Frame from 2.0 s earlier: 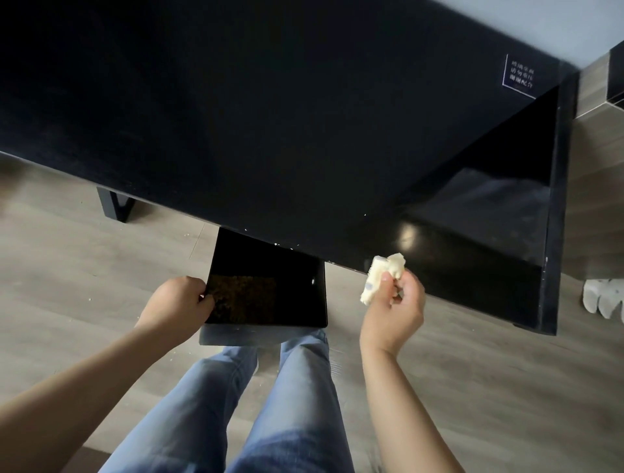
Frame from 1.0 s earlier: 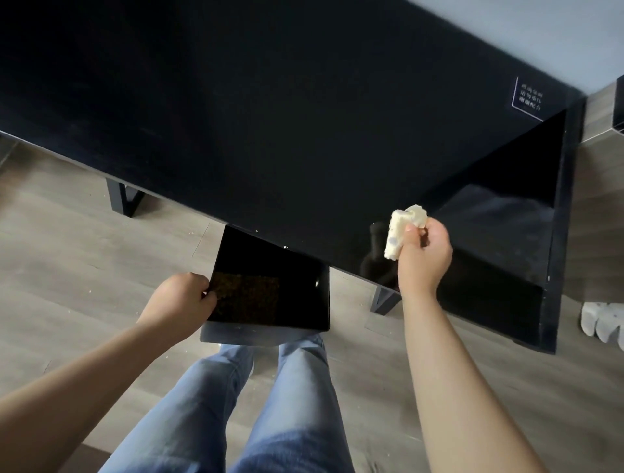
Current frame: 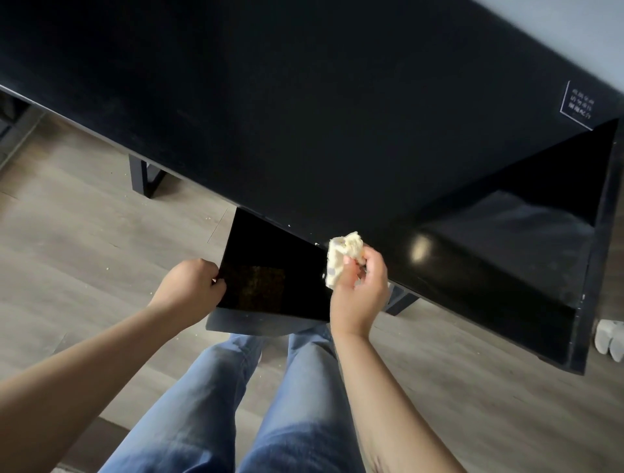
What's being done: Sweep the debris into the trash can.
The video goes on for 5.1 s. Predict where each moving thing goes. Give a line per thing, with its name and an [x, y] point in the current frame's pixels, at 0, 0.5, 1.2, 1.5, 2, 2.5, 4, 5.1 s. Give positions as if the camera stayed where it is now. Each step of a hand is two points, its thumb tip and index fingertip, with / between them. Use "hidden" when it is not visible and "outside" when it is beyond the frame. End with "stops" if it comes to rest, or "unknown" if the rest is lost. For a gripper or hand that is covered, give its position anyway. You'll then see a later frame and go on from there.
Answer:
black square trash can: [271, 276] [236, 265] [229, 267] [209, 267] [215, 265] [205, 271] [238, 305] [229, 310]
yellow polka-dot cloth: [341, 256] [257, 227] [269, 224] [235, 259] [258, 207] [250, 271] [284, 254] [276, 248]
left hand: [212, 278]/[201, 293] [200, 271]/[187, 286] [190, 281]/[180, 296] [182, 282]/[171, 298] [181, 282]/[169, 297] [172, 289]/[162, 305] [190, 308]/[181, 323] [195, 314]/[189, 329]
right hand: [349, 260]/[353, 245] [275, 233]/[266, 219] [281, 225]/[279, 208] [249, 261]/[242, 255] [268, 204]/[265, 193] [262, 267]/[257, 261] [297, 245]/[297, 238] [290, 241]/[290, 238]

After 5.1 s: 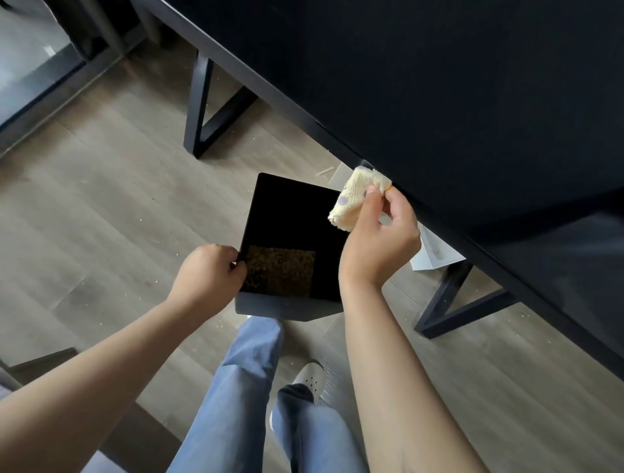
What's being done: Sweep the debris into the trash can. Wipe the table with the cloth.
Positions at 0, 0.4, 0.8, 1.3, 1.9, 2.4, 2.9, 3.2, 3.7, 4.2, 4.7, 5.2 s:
black square trash can: [294, 248] [267, 238] [267, 225] [312, 248] [350, 267] [367, 248] [354, 247] [368, 258] [368, 258] [368, 258] [368, 258] hidden
yellow polka-dot cloth: [355, 196] [312, 172] [303, 214] [366, 292] [378, 341] [371, 331] [374, 333] [397, 358] outside outside outside outside
left hand: [233, 263]/[224, 279] [211, 255]/[201, 271] [208, 246]/[198, 261] [255, 265]/[248, 277] [310, 279]/[308, 288] [333, 262]/[330, 269] [324, 265]/[318, 258] [336, 299]/[335, 284] [494, 378]/[496, 371] outside outside outside
right hand: [378, 188]/[375, 188] [328, 162]/[324, 166] [315, 205]/[311, 218] [381, 288]/[376, 287] [388, 338]/[391, 335] [380, 327]/[384, 323] [385, 330]/[386, 325] [412, 355]/[415, 349] outside outside outside outside

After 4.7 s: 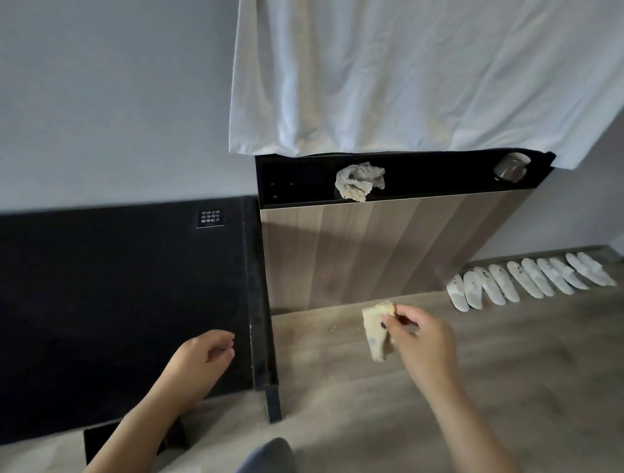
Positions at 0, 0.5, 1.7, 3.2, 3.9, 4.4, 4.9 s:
yellow polka-dot cloth: [376, 329] [368, 238] [290, 193] stops
gray fluffy cloth: [359, 180] [359, 180] [347, 186] [263, 238] [246, 226] [238, 231] [240, 244]
left hand: [231, 352]/[237, 335] [284, 258]/[285, 251] [281, 237]/[279, 234] [197, 289]/[177, 284] [186, 249]/[169, 239] [187, 249]/[174, 244] [185, 249]/[173, 243]
right hand: [386, 319]/[385, 311] [378, 226]/[376, 226] [346, 190]/[345, 178] [251, 218]/[257, 214] [229, 199]/[234, 194] [226, 212]/[226, 209] [233, 226]/[230, 219]

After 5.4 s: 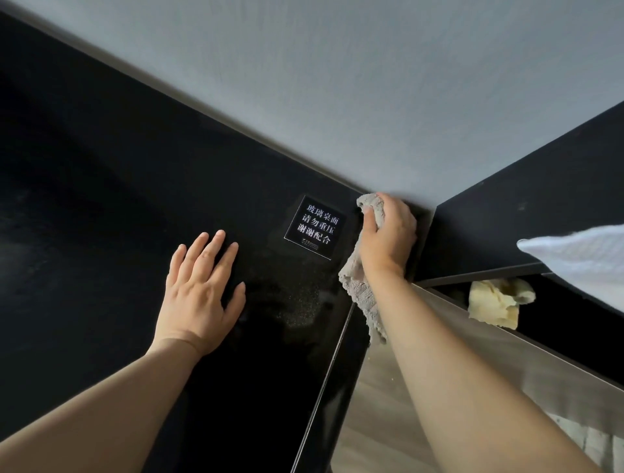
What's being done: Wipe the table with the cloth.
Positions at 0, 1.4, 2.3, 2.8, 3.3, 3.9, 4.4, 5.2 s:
gray fluffy cloth: [360, 268] [350, 311] [329, 353] outside outside outside outside outside
left hand: [240, 282]/[230, 245] [242, 282]/[230, 245] [145, 468]/[127, 414] [136, 464]/[124, 414] outside/[105, 441] outside outside outside
right hand: [370, 215]/[377, 202] [354, 270]/[361, 250] [333, 297]/[339, 276] outside/[250, 441] outside outside [172, 413]/[193, 380] outside

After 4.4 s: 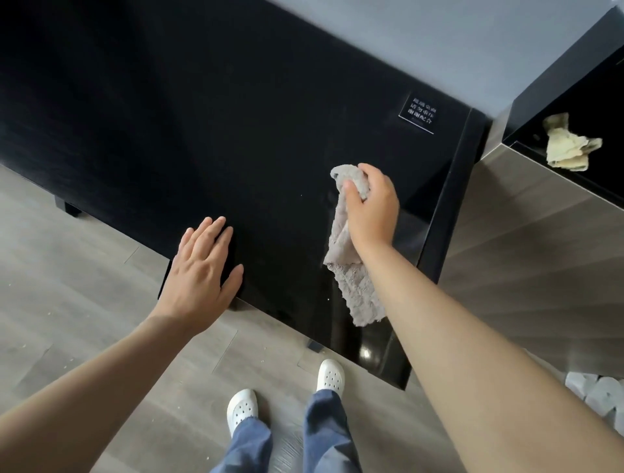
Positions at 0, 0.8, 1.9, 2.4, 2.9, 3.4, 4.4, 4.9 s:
gray fluffy cloth: [348, 249] [329, 318] [405, 167] [400, 135] [445, 102] [376, 111] [412, 86] [358, 141]
left hand: [240, 263]/[226, 229] [226, 282]/[217, 243] [271, 162]/[278, 140] [296, 128]/[303, 113] [318, 106]/[311, 95] stops
right hand: [350, 183]/[360, 167] [347, 279]/[347, 270] [388, 187]/[431, 142] [405, 117]/[424, 113] [429, 101]/[449, 100] [368, 103]/[375, 118] [424, 68]/[422, 94] [360, 129]/[365, 139]

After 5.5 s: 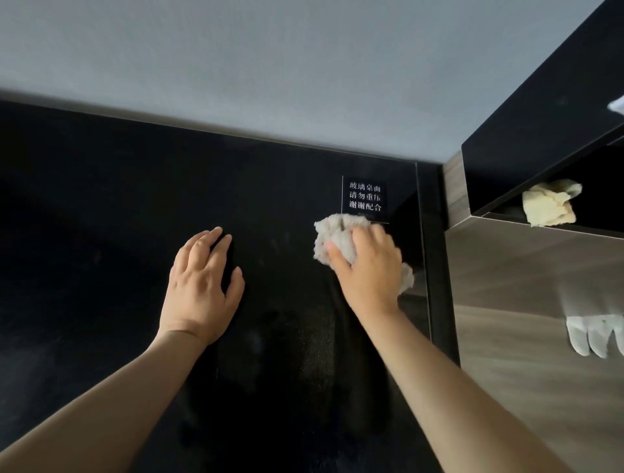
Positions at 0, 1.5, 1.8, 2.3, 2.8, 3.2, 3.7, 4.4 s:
gray fluffy cloth: [341, 242] [313, 367] [338, 396] outside outside [321, 290] [328, 183] [300, 160]
left hand: [236, 267]/[223, 238] [201, 422]/[201, 378] [191, 432]/[198, 392] [193, 427]/[194, 392] [191, 430]/[194, 395] [191, 352]/[194, 324] [191, 302]/[189, 276] [192, 299]/[191, 277]
right hand: [332, 244]/[350, 247] [303, 395]/[316, 370] [336, 393]/[348, 381] outside outside [318, 279]/[332, 270] [319, 163]/[330, 162] [289, 159]/[297, 162]

